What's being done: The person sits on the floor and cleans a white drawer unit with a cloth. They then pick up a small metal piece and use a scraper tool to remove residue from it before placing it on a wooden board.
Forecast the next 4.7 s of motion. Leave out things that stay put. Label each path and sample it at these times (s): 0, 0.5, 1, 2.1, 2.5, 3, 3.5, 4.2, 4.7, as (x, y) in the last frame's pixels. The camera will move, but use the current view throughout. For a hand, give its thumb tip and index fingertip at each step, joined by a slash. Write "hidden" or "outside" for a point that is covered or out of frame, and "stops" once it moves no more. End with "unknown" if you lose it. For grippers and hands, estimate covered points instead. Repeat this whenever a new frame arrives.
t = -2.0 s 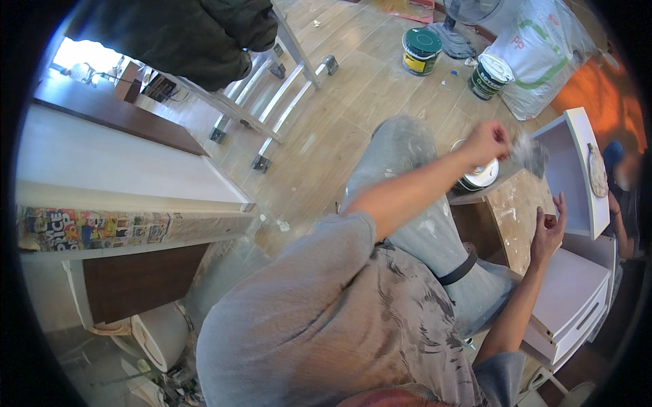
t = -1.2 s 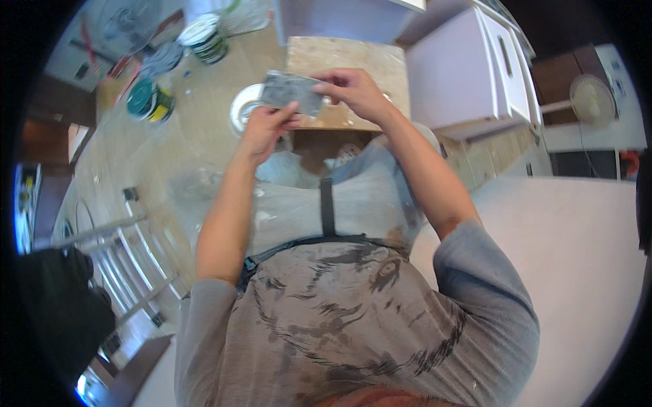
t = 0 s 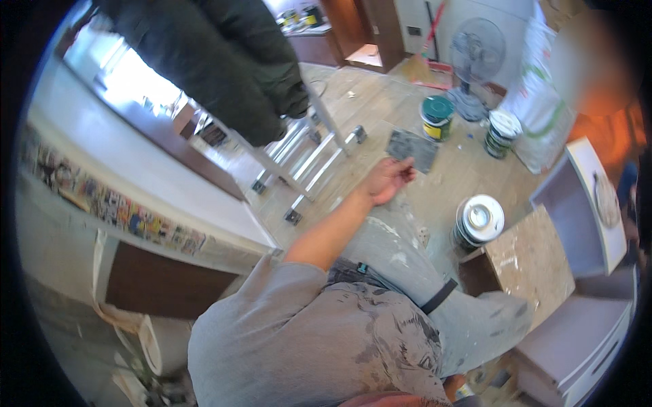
gray sandpaper sheet: (412, 151) (434, 154) (440, 167) (439, 175) (443, 174) stops
small cutter blade: hidden hidden (513, 220) (469, 210) (460, 206) stops
left hand: (408, 159)/(410, 164) (428, 166)/(432, 166) (438, 177)/(442, 169) (451, 194)/(451, 183) stops
right hand: (473, 348)/(481, 345) (546, 344)/(568, 329) (518, 219)/(521, 217) (473, 215)/(469, 219) (464, 210)/(460, 214) stops

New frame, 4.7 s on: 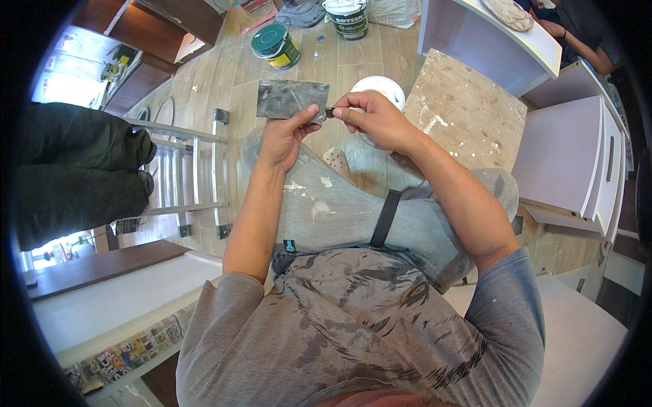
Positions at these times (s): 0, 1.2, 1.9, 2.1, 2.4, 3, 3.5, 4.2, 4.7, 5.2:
gray sandpaper sheet: (292, 101) (304, 95) (306, 96) (307, 97) (308, 96) (311, 104) (314, 108) (334, 121) (326, 113) (412, 118)
small cutter blade: (331, 112) (344, 106) (347, 104) (347, 103) (347, 106) (352, 105) (350, 99) (342, 97) (391, 53) hidden
left hand: (313, 108)/(309, 97) (330, 116)/(327, 110) (332, 119)/(327, 111) (330, 117)/(328, 112) (318, 105)/(324, 105) (325, 110)/(326, 105) (326, 115)/(326, 104) (345, 130)/(345, 122) (341, 123)/(343, 118) (412, 132)/(411, 120)
right hand: (337, 113)/(338, 120) (340, 111)/(341, 123) (351, 105)/(352, 120) (350, 104)/(352, 115) (351, 108)/(355, 114) (356, 108)/(360, 111) (357, 101)/(362, 105) (347, 98)/(351, 100) (402, 65)/(404, 67) (455, 96)/(458, 86)

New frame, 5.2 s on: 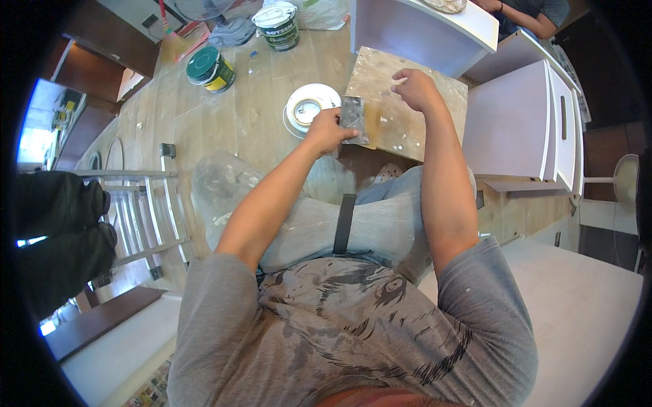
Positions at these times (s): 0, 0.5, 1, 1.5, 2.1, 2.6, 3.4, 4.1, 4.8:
gray sandpaper sheet: (352, 120) (333, 101) (373, 54) (327, 79) (325, 97) (326, 99) (309, 112) (313, 115) (321, 110)
dark sandpaper sheet with brown backing: (373, 124) (373, 124) (373, 124) (373, 124) (373, 124) (373, 124) (344, 125) (325, 116) (316, 110)
left hand: (355, 134)/(353, 122) (339, 115)/(337, 104) (213, 159)/(198, 156) (248, 146)/(239, 133) (323, 113)/(294, 68) (309, 106)/(305, 102) (297, 110)/(295, 108) (310, 106)/(310, 104) (317, 111)/(311, 101)
right hand: (393, 90)/(395, 80) (362, 94)/(361, 79) (381, 58)/(389, 59) (340, 73)/(346, 76) (337, 83)/(336, 89) (349, 94)/(356, 92) (350, 140)/(364, 104) (339, 101)/(341, 96) (338, 93)/(335, 87)

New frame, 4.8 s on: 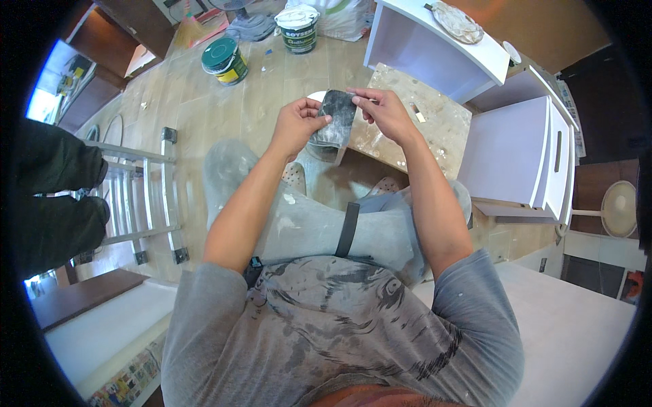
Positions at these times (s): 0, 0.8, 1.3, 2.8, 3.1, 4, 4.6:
gray sandpaper sheet: (334, 118) hidden hidden (356, 94) outside (406, 67) (366, 38)
dark sandpaper sheet with brown backing: (337, 118) hidden hidden (357, 94) outside (406, 68) (370, 39)
left hand: (330, 119)/(325, 108) (357, 122)/(351, 114) (363, 220)/(364, 210) (349, 96)/(354, 99) (370, 120)/(373, 117) (360, 119)/(349, 135) (371, 39)/(375, 42)
right hand: (353, 104)/(349, 98) (466, 44)/(465, 35) (470, 38)/(471, 35) (387, 103)/(387, 99) outside (420, 82)/(419, 80) (384, 83)/(389, 65)

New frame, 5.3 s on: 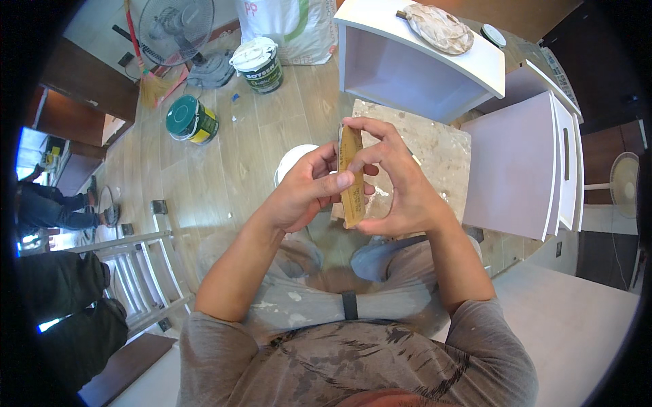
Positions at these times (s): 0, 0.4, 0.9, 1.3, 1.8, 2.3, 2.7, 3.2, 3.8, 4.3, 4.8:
gray sandpaper sheet: (346, 173) (345, 160) (348, 160) (343, 162) (342, 175) (351, 161) (357, 160) (367, 184) (377, 145) (315, 112) (297, 116)
small cutter blade: hidden hidden hidden hidden hidden hidden hidden hidden hidden (408, 152) (396, 142)
dark sandpaper sheet with brown backing: (351, 175) (345, 160) (348, 160) (343, 162) (342, 175) (351, 161) (357, 160) (367, 184) (377, 145) (315, 112) (297, 116)
left hand: (351, 173)/(364, 149) (328, 158)/(343, 147) (344, 169)/(342, 157) (343, 165)/(339, 160) (328, 154)/(333, 169) (345, 159)/(348, 173) (350, 167)/(349, 181) (358, 177)/(347, 198) (369, 161)/(363, 168) (297, 122)/(306, 125) (277, 112)/(296, 113)
right hand: (355, 221)/(356, 167) (361, 197)/(364, 164) (361, 161)/(369, 136) (359, 162)/(365, 144) (355, 168)/(358, 154) (366, 143)/(365, 148) (374, 136)/(376, 150) (358, 157)/(361, 164) (384, 125)/(379, 129) (409, 162)/(419, 151) (400, 149)/(403, 146)

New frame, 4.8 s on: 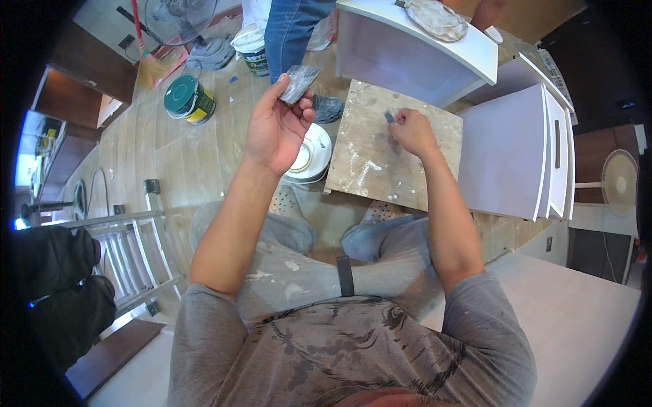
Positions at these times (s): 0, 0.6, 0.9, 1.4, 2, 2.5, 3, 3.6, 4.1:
gray sandpaper sheet: (298, 83) (306, 104) (311, 111) (308, 114) (308, 114) (307, 113) (310, 113) (330, 115) (328, 109)
small cutter blade: (390, 118) (326, 129) (321, 138) (331, 129) (336, 125) (336, 126) (345, 120) (359, 123) (359, 122)
dark sandpaper sheet with brown backing: (298, 83) (306, 104) (311, 111) (308, 114) (308, 114) (307, 113) (310, 113) (330, 115) (328, 109)
left hand: (280, 78)/(298, 81) (289, 93)/(300, 98) (294, 97)/(308, 99) (297, 102)/(309, 104) (296, 101)/(305, 106) (297, 100)/(302, 105) (297, 95)/(304, 100) (329, 103)/(335, 102) (342, 123)/(328, 105)
right hand: (393, 128)/(396, 125) (337, 133)/(332, 136) (333, 142)/(324, 140) (346, 126)/(332, 130) (350, 125)/(337, 126) (349, 125)/(339, 126) (354, 122)/(343, 124) (358, 124)/(349, 122) (358, 127)/(357, 146)

